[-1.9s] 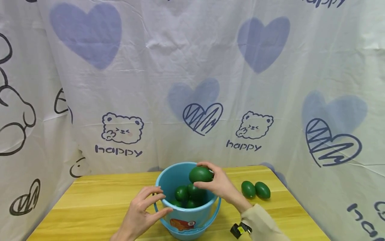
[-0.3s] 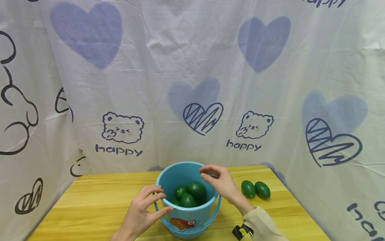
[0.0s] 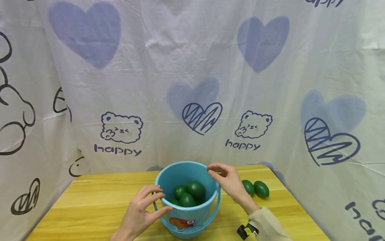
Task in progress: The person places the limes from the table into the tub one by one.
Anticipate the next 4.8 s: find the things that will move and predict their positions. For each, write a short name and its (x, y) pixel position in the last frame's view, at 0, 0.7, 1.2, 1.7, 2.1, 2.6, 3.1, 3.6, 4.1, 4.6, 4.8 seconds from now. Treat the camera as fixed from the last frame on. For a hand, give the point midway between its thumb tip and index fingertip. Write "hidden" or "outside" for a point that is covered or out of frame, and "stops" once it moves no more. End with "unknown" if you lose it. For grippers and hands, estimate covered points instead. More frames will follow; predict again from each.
green lime: (261, 189) (261, 189) (261, 189) (261, 189) (261, 189) (261, 189) (261, 189) (264, 188) (267, 186) (268, 180) (268, 177)
right hand: (206, 168) (219, 167) (229, 168) (242, 170) (252, 172) (259, 175) (256, 182) (258, 181) (262, 179) (261, 172) (259, 168)

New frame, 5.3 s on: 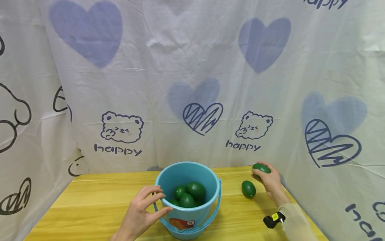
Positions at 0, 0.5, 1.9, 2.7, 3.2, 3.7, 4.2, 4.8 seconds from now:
green lime: (261, 170) (247, 170) (221, 164) (200, 176) (190, 179) (172, 197) stops
right hand: (250, 163) (236, 164) (213, 161) (192, 173) (184, 176) (181, 179) (187, 173) (202, 164)

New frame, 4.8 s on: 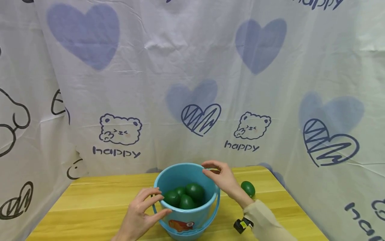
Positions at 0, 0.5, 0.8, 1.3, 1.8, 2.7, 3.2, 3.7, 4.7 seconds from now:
green lime: (248, 189) (248, 189) (248, 189) (248, 189) (248, 189) (247, 189) (247, 188) (241, 179) (215, 161)
right hand: (200, 165) (216, 163) (223, 163) (234, 166) (242, 176) (241, 183) (241, 181) (234, 172) (210, 160)

